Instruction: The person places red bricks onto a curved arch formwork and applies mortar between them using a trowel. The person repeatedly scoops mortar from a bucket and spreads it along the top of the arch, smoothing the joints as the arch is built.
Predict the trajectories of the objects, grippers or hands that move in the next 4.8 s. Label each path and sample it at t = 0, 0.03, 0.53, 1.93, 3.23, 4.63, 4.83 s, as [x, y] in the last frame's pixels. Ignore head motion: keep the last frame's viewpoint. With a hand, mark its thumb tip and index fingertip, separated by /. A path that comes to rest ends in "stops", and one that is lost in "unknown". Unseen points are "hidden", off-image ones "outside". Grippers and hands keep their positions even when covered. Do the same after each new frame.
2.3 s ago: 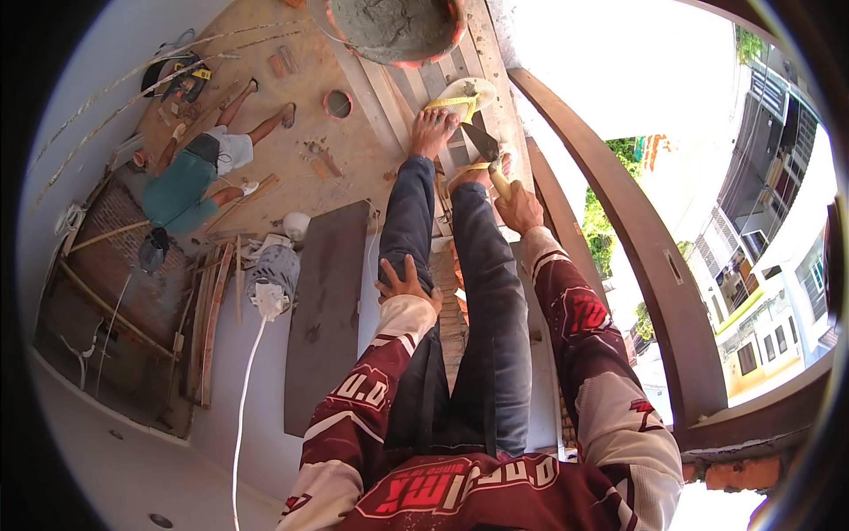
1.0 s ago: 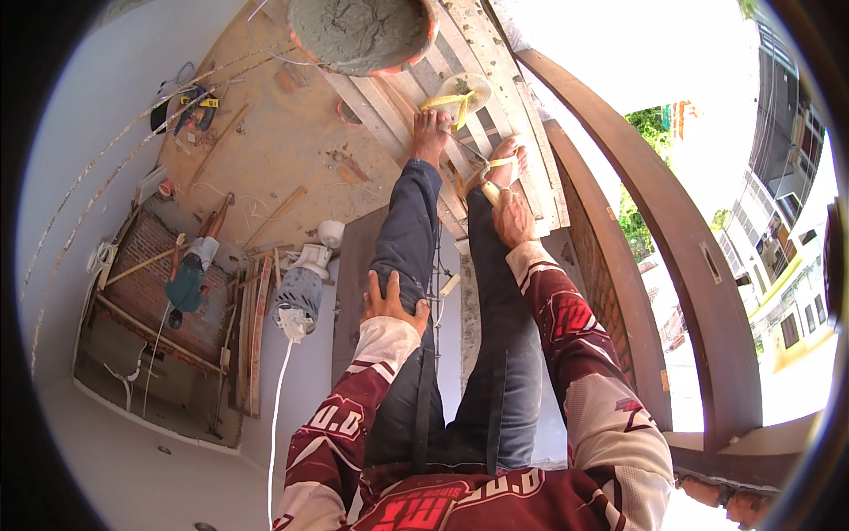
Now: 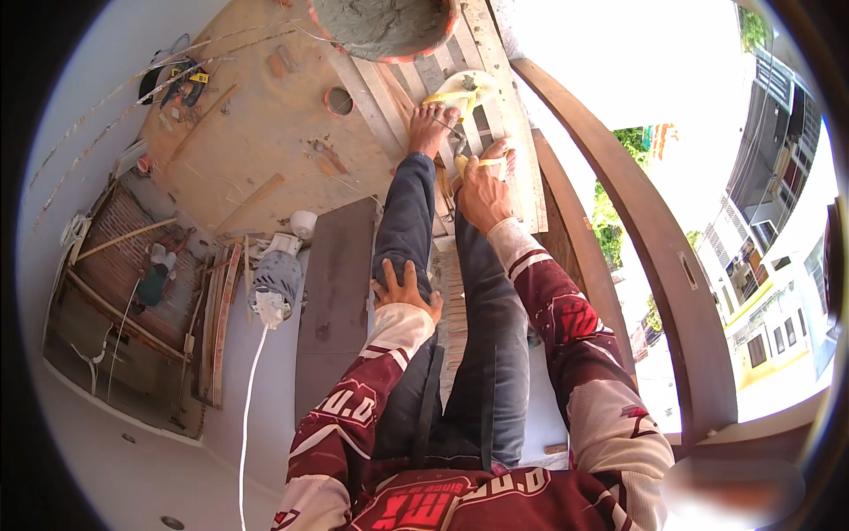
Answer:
trowel with wooden handle: [459, 146] [458, 147] [455, 129] [480, 131] [457, 114] [446, 119] [444, 117]
right hand: [470, 183]/[478, 163] [469, 182]/[477, 158] [458, 164]/[468, 146] [492, 165]/[490, 143] [481, 160]/[475, 131] [479, 137]/[478, 128] [475, 133]/[473, 124]

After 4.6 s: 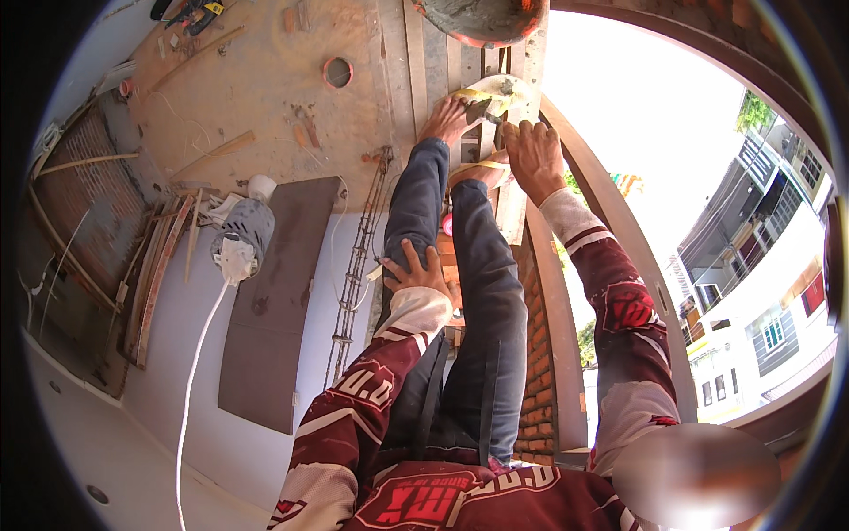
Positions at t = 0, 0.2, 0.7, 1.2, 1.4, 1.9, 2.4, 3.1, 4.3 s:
trowel with wooden handle: [488, 115] [487, 114] [482, 115] [521, 113] [568, 113] [524, 131] [507, 134] [505, 151] [407, 173]
right hand: [515, 142]/[515, 134] [512, 138]/[512, 129] [503, 148]/[505, 138] [544, 168]/[545, 140] [570, 177]/[583, 150] [552, 166]/[557, 152] [534, 151]/[532, 144] [528, 180]/[529, 175] [455, 192]/[442, 195]

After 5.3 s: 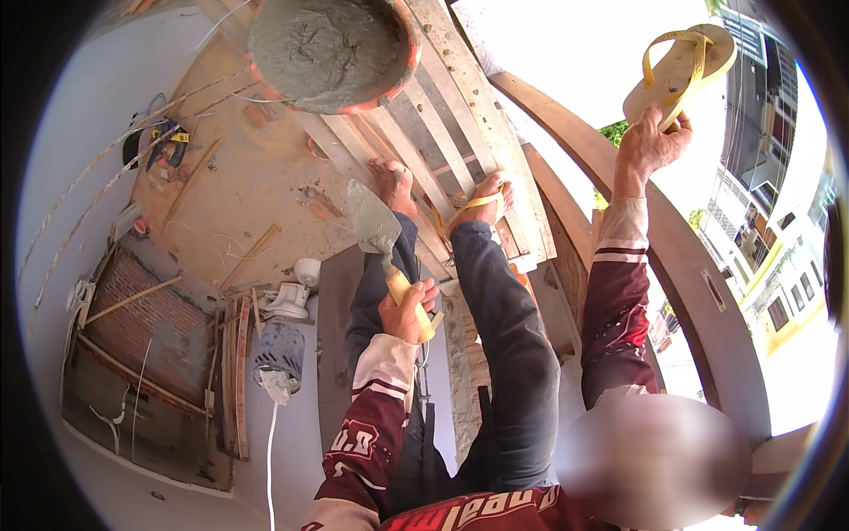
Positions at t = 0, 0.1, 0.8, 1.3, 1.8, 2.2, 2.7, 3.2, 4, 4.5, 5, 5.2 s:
trowel with wooden handle: [385, 246] [386, 246] [334, 347] [372, 331] [363, 335] [387, 285] [525, 177] [380, 35] outside [433, 59] [379, 89] [374, 74]
orange bucket of mortar: [333, 49] [333, 49] [333, 49] [333, 49] [333, 49] [333, 49] [333, 49] [309, 45] [347, 32] [346, 48] [342, 59] [334, 56]
yellow flip-flop: [681, 74] [628, 60] [427, 155] [422, 149] stops
left hand: [419, 283]/[419, 286] [420, 283]/[421, 282] [379, 384]/[385, 372] [419, 377]/[418, 364] [412, 375]/[414, 363] [435, 338]/[433, 332] [358, 165]/[348, 168] [297, 73]/[303, 84] [361, 72]/[341, 86] [348, 86]/[334, 102] [343, 108]/[331, 117] [335, 103]/[324, 113]
right hand: [635, 102]/[646, 104] [572, 108]/[574, 101] [441, 194]/[458, 184] [399, 246]/[393, 208] [427, 217]/[429, 177] [431, 287]/[426, 270] [518, 242]/[535, 238] [361, 61]/[388, 63] [440, 23]/outside [452, 78]/[457, 69] [401, 100]/[385, 115] [414, 96]/[391, 116]

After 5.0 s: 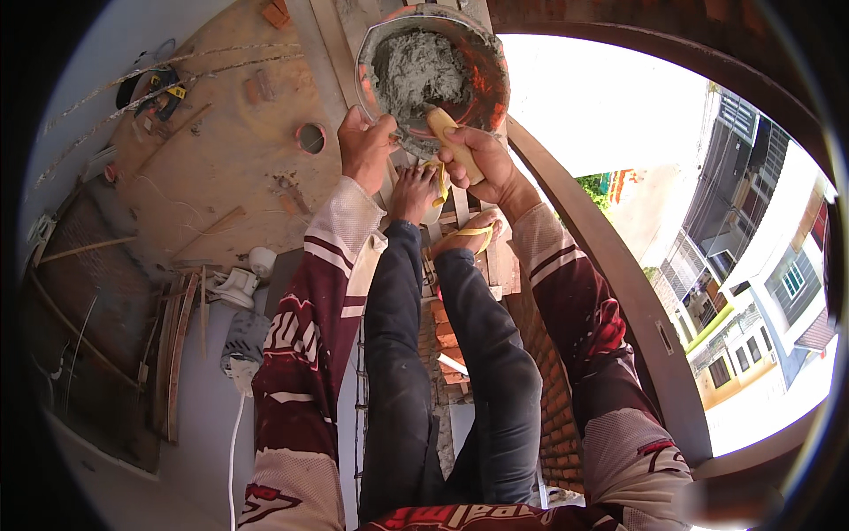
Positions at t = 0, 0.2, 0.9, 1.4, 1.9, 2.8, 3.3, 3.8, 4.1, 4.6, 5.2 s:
trowel with wooden handle: [435, 113] [442, 99] [458, 108] [494, 47] [498, 55] [450, 155] [486, 160] [602, 299] [588, 372] [637, 450] hidden
orange bucket of mortar: [432, 80] [427, 75] [449, 73] [448, 74] [452, 86] [446, 109] [447, 108] [371, 148] [252, 270] [187, 384] [222, 418]
left hand: [394, 118]/[380, 123] [388, 111]/[375, 117] [417, 94]/[396, 105] [422, 105]/[417, 100] [435, 124]/[417, 93] [409, 148]/[404, 143] [414, 139]/[397, 148] [311, 173]/[305, 184] [220, 295]/[223, 296] [165, 398]/[174, 387] [184, 432]/[190, 414]
right hand: [454, 130]/[431, 137] [473, 132]/[443, 142] [459, 117]/[466, 113] [511, 71]/[517, 62] [521, 96]/[523, 74] [456, 168]/[453, 170] [519, 186]/[481, 198] [571, 371]/[578, 354] [564, 413]/[567, 400] [600, 476]/[610, 456] unknown

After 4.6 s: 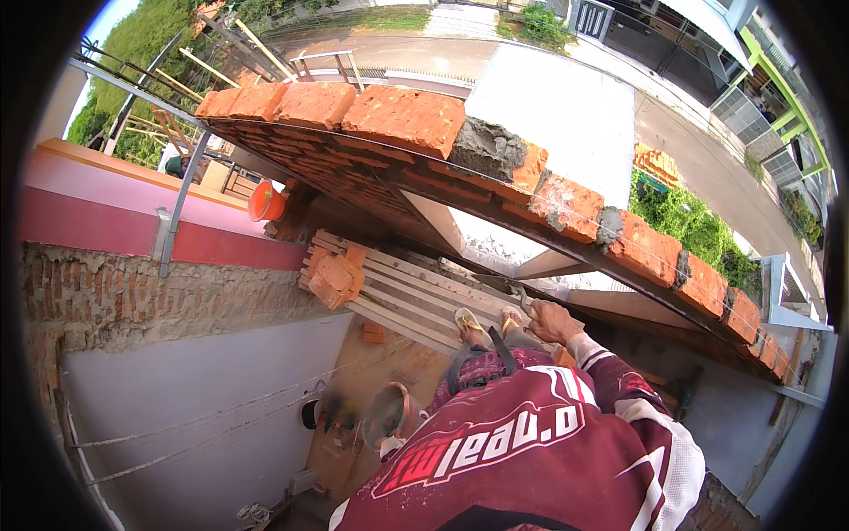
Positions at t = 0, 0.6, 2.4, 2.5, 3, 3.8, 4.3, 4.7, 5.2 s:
trowel with wooden handle: [517, 297] [436, 192] [515, 328] [503, 336] [497, 288] [485, 300] [486, 328] [554, 256] [593, 220]
orange bucket of mortar: [390, 414] [401, 414] [477, 299] [477, 307] [473, 296] [465, 283] [468, 289] [473, 288] [482, 297]
left hand: [382, 432]/[389, 437] [388, 436]/[394, 438] [438, 309]/[432, 325] [436, 314]/[431, 327] [433, 307]/[426, 321] [428, 289]/[420, 301] [431, 290]/[416, 299] [438, 293]/[426, 299] [448, 304]/[437, 312]
right hand: [532, 322]/[535, 312] [470, 227]/[471, 213] [520, 329]/[526, 327] [514, 340]/[517, 340] [520, 318]/[521, 309] [506, 316]/[512, 312] [494, 337]/[500, 344] [582, 286]/[581, 285] [625, 252]/[625, 237]

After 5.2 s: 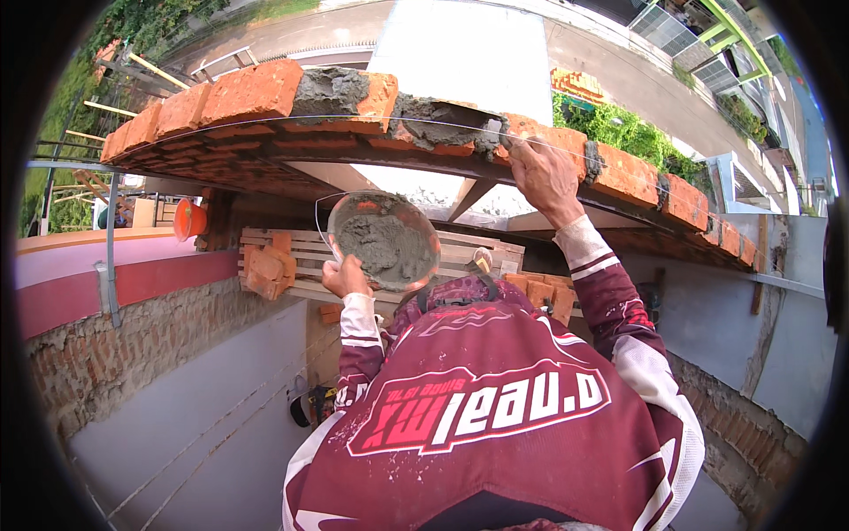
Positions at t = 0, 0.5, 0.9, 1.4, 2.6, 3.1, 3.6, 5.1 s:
trowel with wooden handle: [467, 130] [436, 208] [432, 246] [452, 213] [452, 276] [481, 196] [539, 140] [322, 116]
orange bucket of mortar: [383, 242] [406, 238] [413, 229] [419, 231] [428, 238] [430, 231] [413, 247] [318, 278]
left hand: [351, 258]/[342, 269] [369, 247]/[358, 260] [378, 239]/[368, 253] [379, 245]/[370, 259] [388, 247]/[380, 259] [387, 245]/[379, 258] [378, 264]/[368, 275] [301, 300]/[295, 312]
right hand: [513, 154]/[510, 139] [448, 236]/[450, 229] [452, 248]/[455, 245] [465, 245]/[471, 242] [462, 283]/[466, 282] [524, 215]/[523, 220] [576, 171]/[574, 158] [329, 129]/[330, 144]

